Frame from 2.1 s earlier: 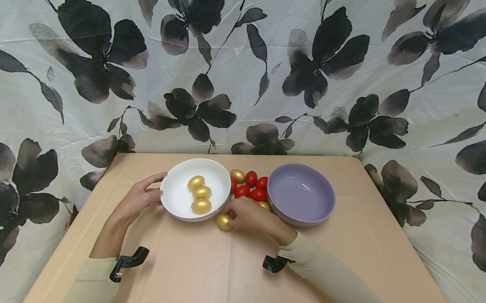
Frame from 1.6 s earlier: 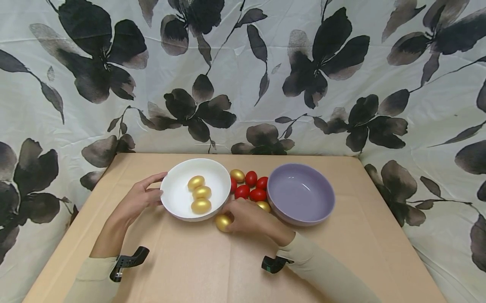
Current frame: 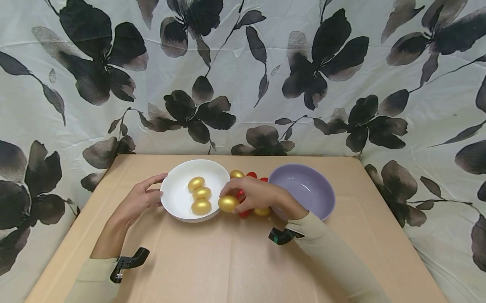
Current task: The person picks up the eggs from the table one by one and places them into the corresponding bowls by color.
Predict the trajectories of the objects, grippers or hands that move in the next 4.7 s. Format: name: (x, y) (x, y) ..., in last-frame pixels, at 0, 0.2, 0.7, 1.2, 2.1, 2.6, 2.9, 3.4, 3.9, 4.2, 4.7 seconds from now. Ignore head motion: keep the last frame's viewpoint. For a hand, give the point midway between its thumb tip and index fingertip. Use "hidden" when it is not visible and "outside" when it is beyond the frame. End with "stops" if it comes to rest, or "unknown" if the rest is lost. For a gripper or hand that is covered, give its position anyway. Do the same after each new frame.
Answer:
gold egg: (229, 204) (227, 200) (221, 192) (218, 188) (216, 188) (214, 191) stops
right hand: (225, 206) (224, 203) (218, 195) (214, 189) (214, 188) (213, 191) (212, 190) (220, 181) (228, 174) (231, 172) (234, 169)

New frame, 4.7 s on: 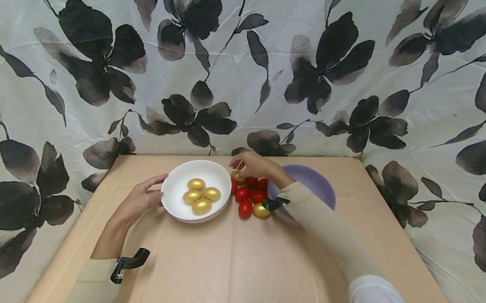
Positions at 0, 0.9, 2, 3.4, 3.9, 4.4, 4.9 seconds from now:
gold egg: (237, 176) (235, 181) (235, 179) (236, 172) (232, 172) (224, 173) (216, 177)
right hand: (232, 174) (232, 180) (232, 180) (234, 174) (229, 173) (220, 174) (213, 178)

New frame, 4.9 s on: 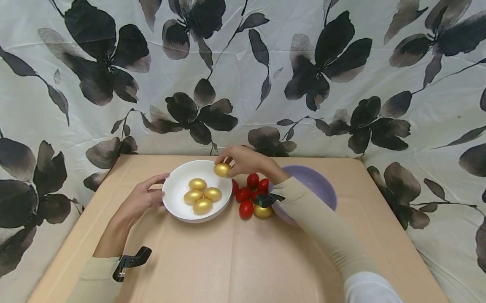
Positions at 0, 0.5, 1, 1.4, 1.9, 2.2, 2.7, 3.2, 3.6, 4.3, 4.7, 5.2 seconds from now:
gold egg: (222, 170) (217, 173) (212, 177) (211, 180) (208, 186) stops
gold egg: (263, 210) (263, 210) (263, 210) (263, 210) (263, 210) (263, 210) (263, 210) (263, 210) (263, 215) (263, 222) (263, 232) (261, 238)
right hand: (219, 172) (213, 175) (209, 179) (210, 180) (213, 177) (219, 177) (233, 185) (242, 198) (246, 207) (250, 213) (259, 232) (260, 242)

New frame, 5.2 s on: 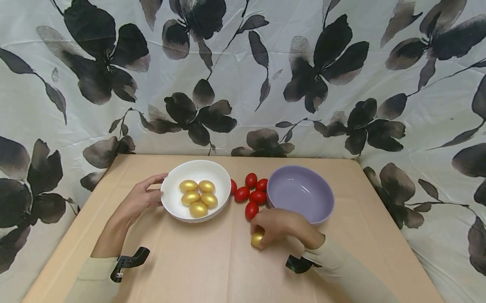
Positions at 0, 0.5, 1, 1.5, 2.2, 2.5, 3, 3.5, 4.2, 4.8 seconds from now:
gold egg: (259, 240) (253, 227) (244, 211) (235, 199) (225, 190) (222, 189) (218, 187) (214, 189) (213, 191) (215, 194)
right hand: (257, 243) (249, 233) (237, 215) (229, 202) (219, 192) (216, 190) (212, 190) (210, 190) (210, 195) (211, 188)

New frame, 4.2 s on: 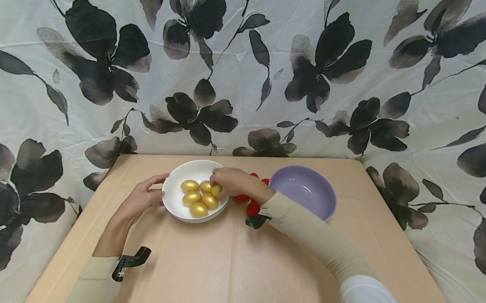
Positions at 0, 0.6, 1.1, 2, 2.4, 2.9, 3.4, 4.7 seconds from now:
left hand: (164, 184) (164, 184) (165, 183) (173, 169) (193, 174) (216, 183) (236, 193) (255, 211)
right hand: (213, 194) (213, 187) (237, 180) (288, 163) (308, 163) (322, 171) (323, 175) (323, 178)

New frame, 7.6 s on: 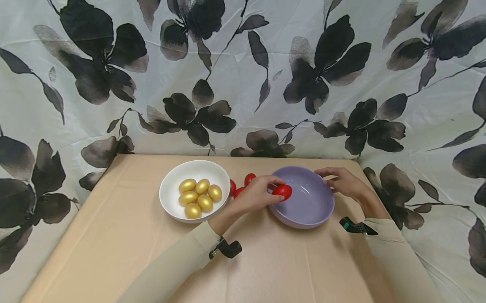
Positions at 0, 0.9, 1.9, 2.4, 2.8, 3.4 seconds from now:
red egg: (283, 192) (291, 194) (296, 194) (294, 198) (291, 191) (291, 191)
left hand: (284, 191) (294, 193) (297, 196) (295, 199) (292, 190) (273, 171)

